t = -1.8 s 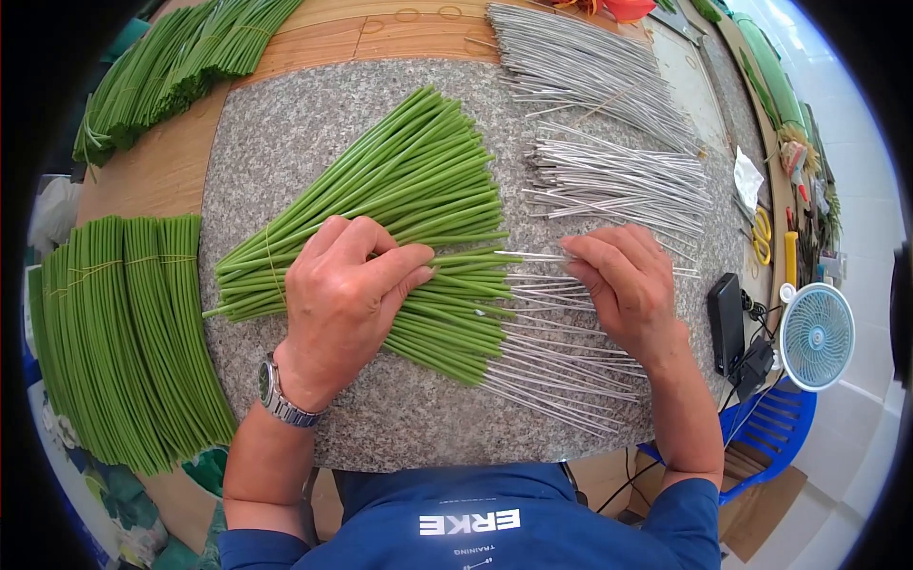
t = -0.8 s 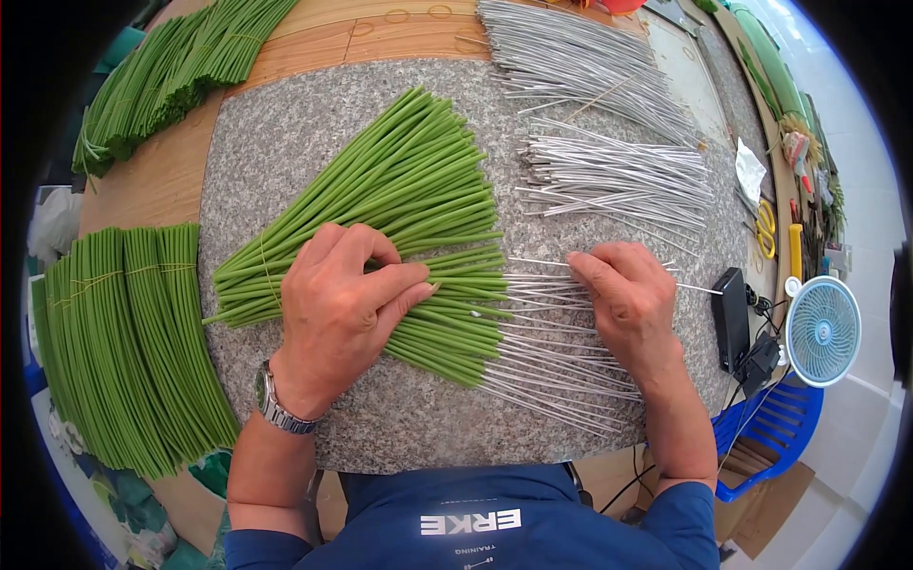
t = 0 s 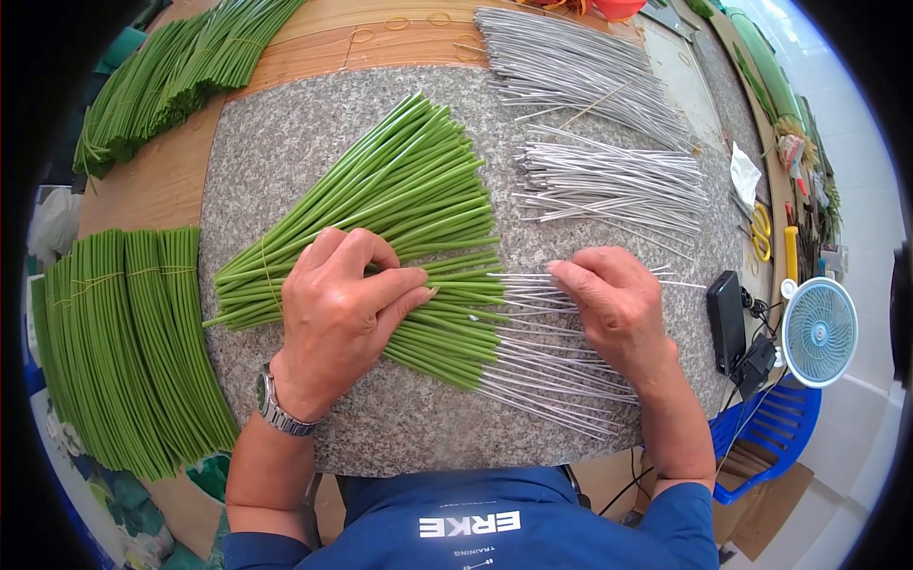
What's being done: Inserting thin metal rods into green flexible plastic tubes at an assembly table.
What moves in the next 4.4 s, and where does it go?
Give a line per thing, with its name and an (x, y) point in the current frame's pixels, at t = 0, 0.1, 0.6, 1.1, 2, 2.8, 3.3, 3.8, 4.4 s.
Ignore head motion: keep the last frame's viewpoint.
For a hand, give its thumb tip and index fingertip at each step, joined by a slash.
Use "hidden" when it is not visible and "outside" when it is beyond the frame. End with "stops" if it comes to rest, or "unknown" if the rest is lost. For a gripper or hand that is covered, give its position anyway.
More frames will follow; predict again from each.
thin metal rod: hidden hidden hidden hidden (609, 214) (605, 269) (602, 268) (584, 277) hidden
right hand: (573, 286)/(554, 268) (571, 286)/(546, 265) (590, 290)/(568, 265) (579, 294)/(552, 267) (584, 217)/(583, 211) (593, 281)/(572, 262) (587, 284)/(566, 266) (562, 266)/(548, 254) (598, 242)/(597, 241)

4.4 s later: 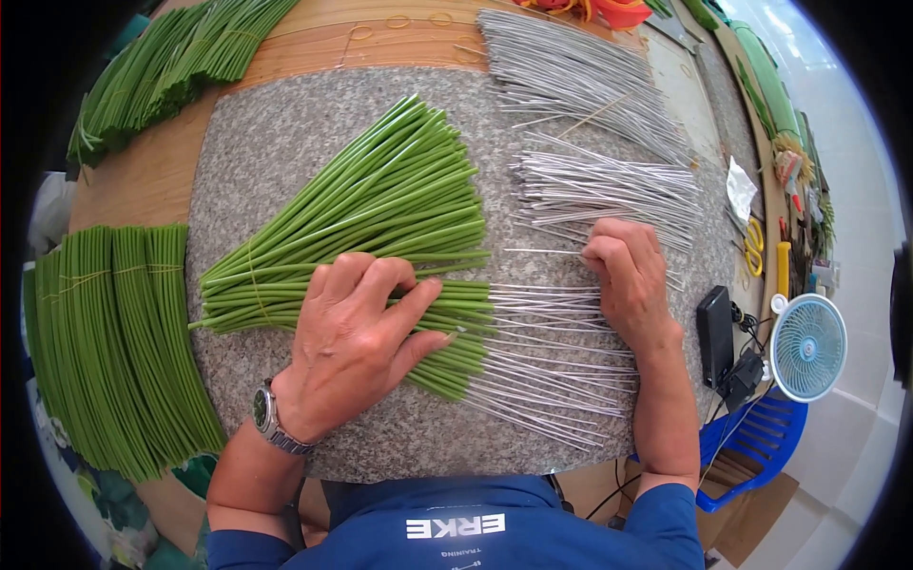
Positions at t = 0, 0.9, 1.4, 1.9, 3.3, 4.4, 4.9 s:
thin metal rod: (599, 256) (588, 273) (579, 293) hidden hidden hidden hidden
thin metal rod: hidden (607, 248) (607, 248) (599, 254) (585, 272) (583, 259) (585, 272)
left hand: (430, 346)/(430, 290) (428, 347)/(428, 289) (419, 337)/(419, 288) (423, 337)/(425, 291) (430, 339)/(421, 267) (425, 336)/(426, 277) (421, 338)/(427, 278)
right hand: (591, 255)/(591, 254) (578, 282)/(563, 270) (520, 309)/(510, 292) (591, 254)/(599, 253) (584, 282)/(564, 265) (598, 268)/(594, 263) (606, 282)/(588, 271)

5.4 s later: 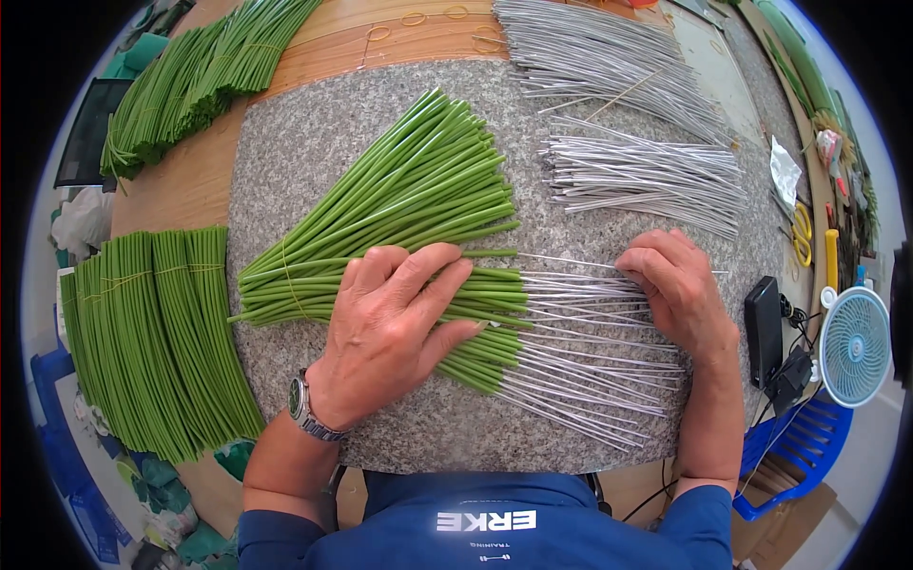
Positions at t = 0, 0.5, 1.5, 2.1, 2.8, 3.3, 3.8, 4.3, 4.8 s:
thin metal rod: hidden hidden (651, 251) (631, 250) (627, 263) hidden hidden hidden hidden
thin metal rod: hidden hidden (652, 209) (652, 209) (652, 209) (650, 210) (641, 280) (643, 259) (638, 258)
left hand: (460, 330)/(462, 268) (456, 325)/(455, 268) (470, 343)/(469, 277) (483, 351)/(464, 257) stops
right hand: (640, 277)/(624, 264) (582, 283)/(566, 268) (649, 254)/(657, 250) (633, 259)/(612, 240) (605, 281)/(586, 260) (645, 224)/(633, 205) (610, 291)/(618, 284) (610, 270)/(599, 248) (576, 282)/(557, 247)

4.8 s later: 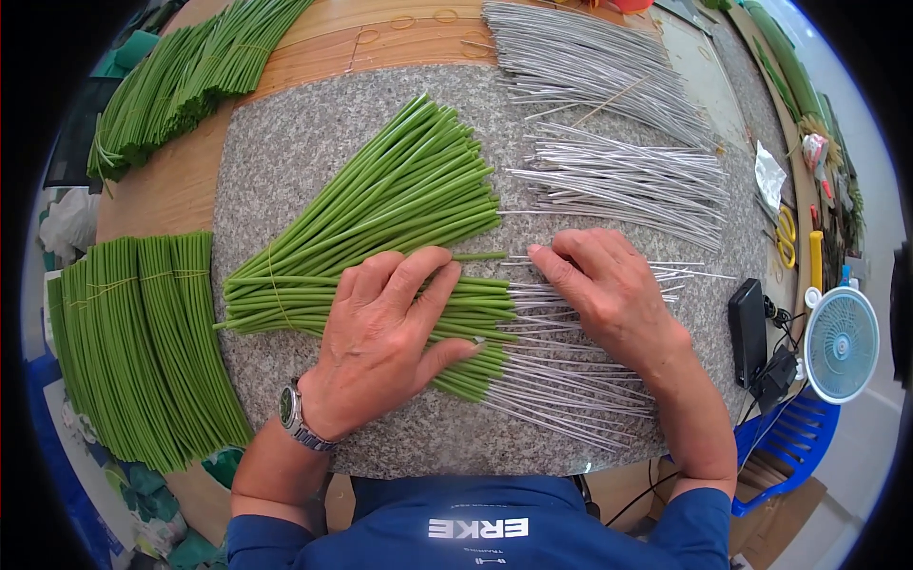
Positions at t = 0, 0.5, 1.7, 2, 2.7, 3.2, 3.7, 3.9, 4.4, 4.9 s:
thin metal rod: (622, 264) (614, 257) (620, 262) (624, 269) (601, 270) (574, 257) (614, 255) stops
right hand: (560, 287)/(541, 252) (562, 281)/(537, 249) (621, 261)/(620, 259) (634, 272)/(629, 271) (590, 281)/(594, 271) (555, 275)/(553, 247) (606, 263)/(581, 225) (606, 268)/(576, 228) (604, 268)/(582, 236) (607, 270)/(578, 240)

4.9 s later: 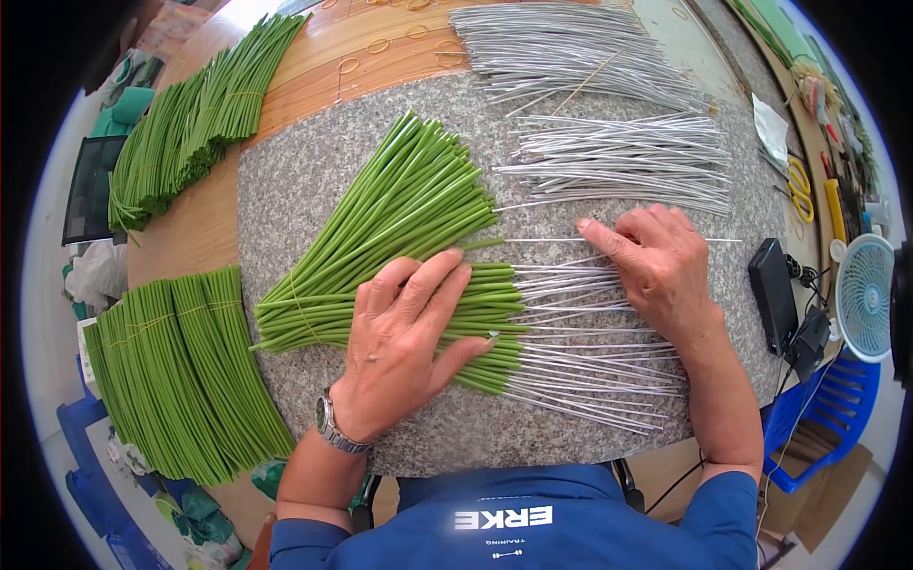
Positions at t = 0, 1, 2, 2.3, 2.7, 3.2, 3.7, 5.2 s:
thin metal rod: (625, 239) (618, 262) (582, 232) (572, 245) (564, 243) (552, 239) (539, 235) (539, 235)
left hand: (480, 349)/(460, 271) (474, 387)/(469, 281) (282, 307)/(247, 262) (275, 293)/(275, 262) (277, 288)/(285, 269) (289, 297)/(267, 269) (393, 331)/(362, 267) (388, 330)/(353, 266)
right hand: (617, 250)/(582, 225) (653, 298)/(654, 257) (651, 266)/(646, 217) (632, 278)/(622, 235) (561, 281)/(541, 248) (629, 256)/(614, 227) (665, 254)/(657, 207) (587, 397)/(615, 297)

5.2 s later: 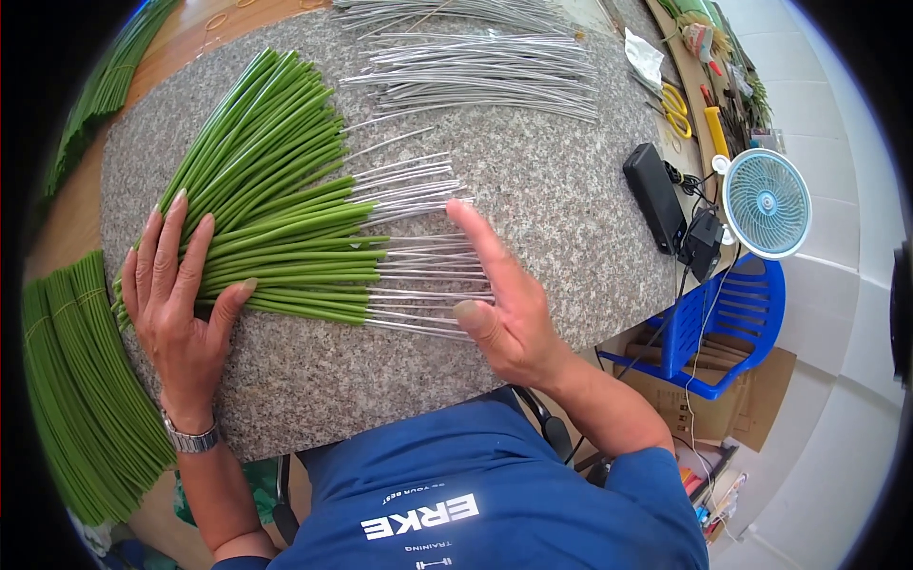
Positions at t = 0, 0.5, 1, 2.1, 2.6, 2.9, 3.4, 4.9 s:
thin metal rod: (464, 104) (464, 104) (464, 104) (464, 104) (477, 121) (483, 175) (474, 173) (427, 216)
left hand: (242, 282)/(202, 216) (240, 276)/(204, 212) (257, 284)/(214, 220) (338, 353)/(323, 247) (349, 351)/(325, 245) (353, 353)/(327, 248) unknown
right hand: (465, 302)/(478, 199) (424, 321)/(475, 217) (375, 229)/(384, 130) (394, 261)/(391, 222) (423, 136)/(430, 129) (450, 188)/(433, 176) (437, 198)/(417, 184) (463, 177)/(462, 169)

